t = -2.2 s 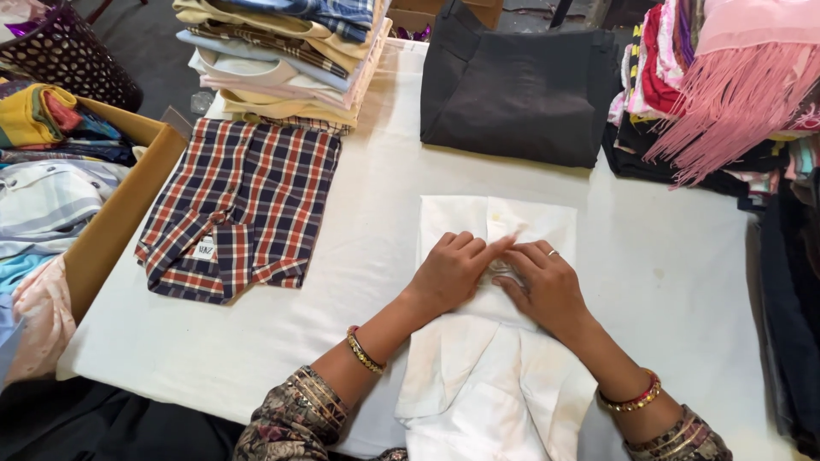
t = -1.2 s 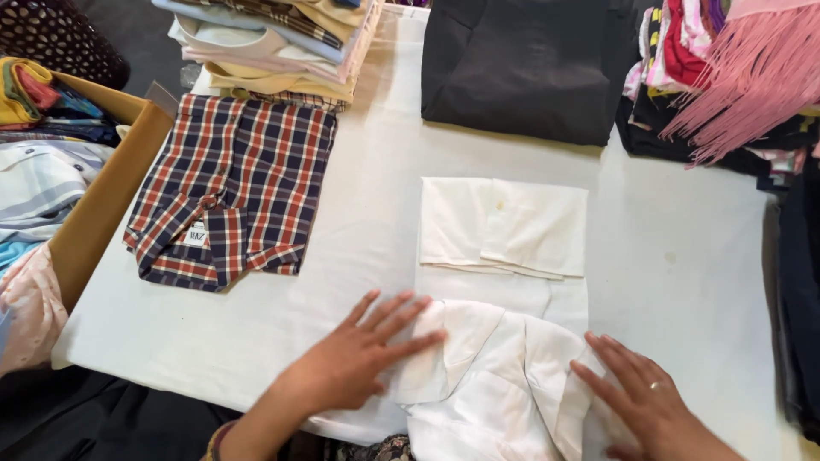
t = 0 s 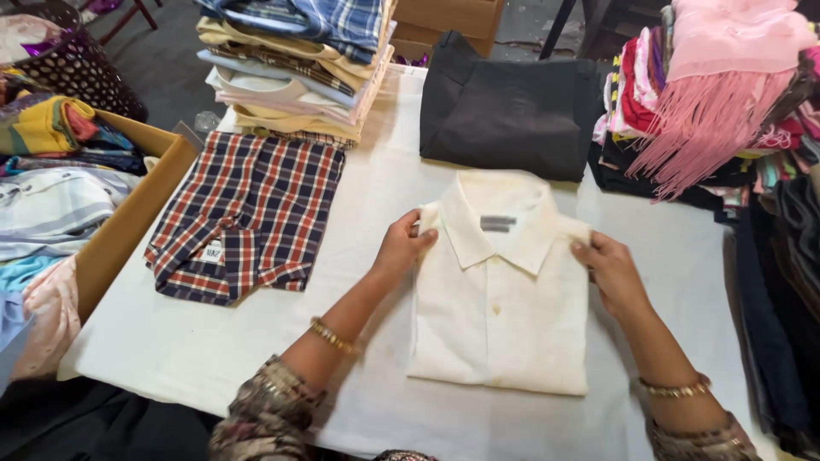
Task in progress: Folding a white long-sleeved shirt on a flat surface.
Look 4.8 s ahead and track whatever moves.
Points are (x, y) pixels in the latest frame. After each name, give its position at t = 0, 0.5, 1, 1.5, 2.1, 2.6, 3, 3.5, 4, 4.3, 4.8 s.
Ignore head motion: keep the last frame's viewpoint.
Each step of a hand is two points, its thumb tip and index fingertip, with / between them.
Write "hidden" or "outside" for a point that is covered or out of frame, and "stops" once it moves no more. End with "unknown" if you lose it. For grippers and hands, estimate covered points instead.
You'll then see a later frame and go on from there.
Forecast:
left hand: (437, 233)/(439, 221) (421, 261)/(428, 252) (430, 337)/(428, 277) (426, 220)/(424, 208) (432, 214)/(430, 212) (442, 219)/(440, 193) (436, 288)/(443, 248) (435, 387)/(434, 314) (415, 357)/(437, 324) (404, 370)/(423, 324) (407, 376)/(429, 323)
right hand: (575, 247)/(567, 239) (581, 259)/(570, 248) (570, 253)/(563, 258) (555, 240)/(548, 233) (558, 233)/(557, 228) (547, 248)/(556, 217) (560, 326)/(568, 283) (566, 408)/(568, 353) (592, 397)/(593, 355) (595, 399)/(591, 368) (583, 400)/(577, 362)

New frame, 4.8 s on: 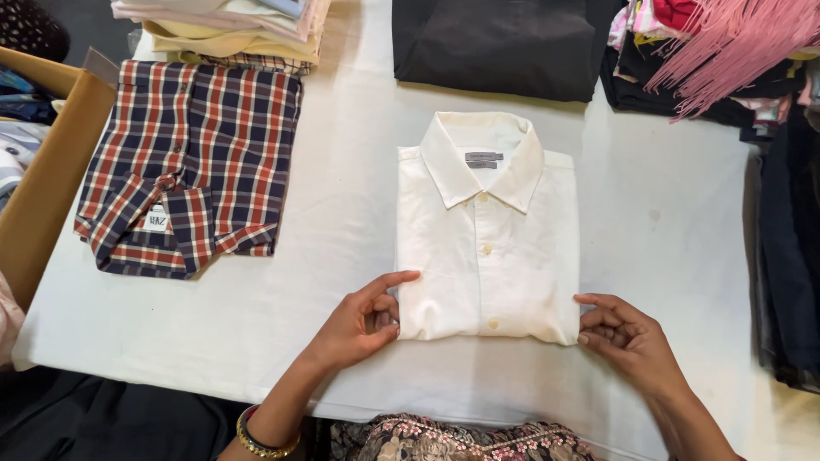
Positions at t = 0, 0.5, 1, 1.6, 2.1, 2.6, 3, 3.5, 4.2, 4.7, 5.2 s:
left hand: (396, 332)/(416, 275) (402, 337)/(415, 277) (407, 329)/(415, 291) (415, 330)/(421, 277) (409, 314)/(415, 266) (414, 323)/(419, 275) (397, 298)/(403, 272) (412, 163)/(409, 136) (458, 240)/(451, 178) (465, 330)/(472, 272) (475, 235)/(468, 175)
right hand: (581, 338)/(576, 300) (587, 338)/(604, 289) (589, 338)/(615, 294) (585, 335)/(598, 289) (600, 333)/(628, 288) (595, 342)/(604, 301) (592, 340)/(589, 302) (552, 180)/(564, 151) (521, 238)/(540, 182) (500, 354)/(503, 286) (520, 241)/(544, 179)

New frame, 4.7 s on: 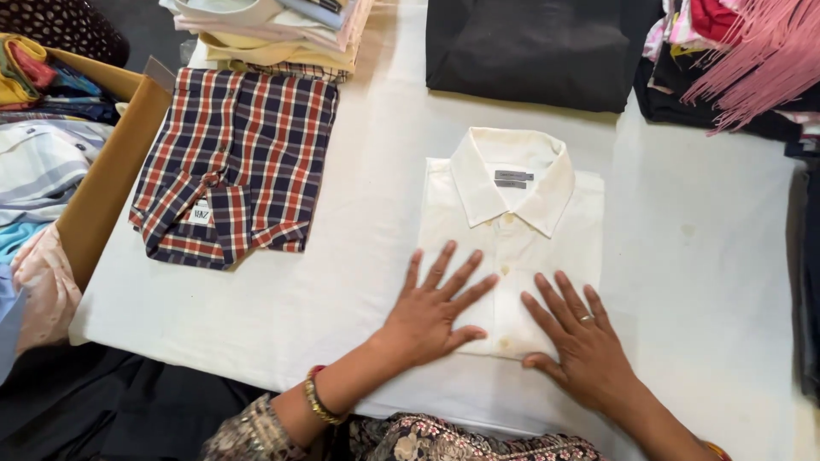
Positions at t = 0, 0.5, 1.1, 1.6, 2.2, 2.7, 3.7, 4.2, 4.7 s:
white long-sleeved shirt: (509, 254) (509, 254) (509, 255) (514, 255) (510, 243) (278, 126) (267, 142) (259, 152) (259, 152)
left hand: (487, 337)/(496, 278) (499, 242)/(494, 182) (456, 188)/(428, 157) (446, 175)/(427, 131) (432, 242)/(445, 193) (194, 128)/(183, 62) (185, 143)/(159, 102) (301, 126)/(274, 86) (136, 132)/(116, 124)
right hand: (521, 362)/(526, 294) (545, 250)/(571, 189) (567, 207)/(596, 161) (582, 206)/(603, 174) (578, 270)/(577, 213) (374, 193)/(359, 108) (326, 176)/(327, 126) (309, 184)/(301, 140) (357, 162)/(359, 111)

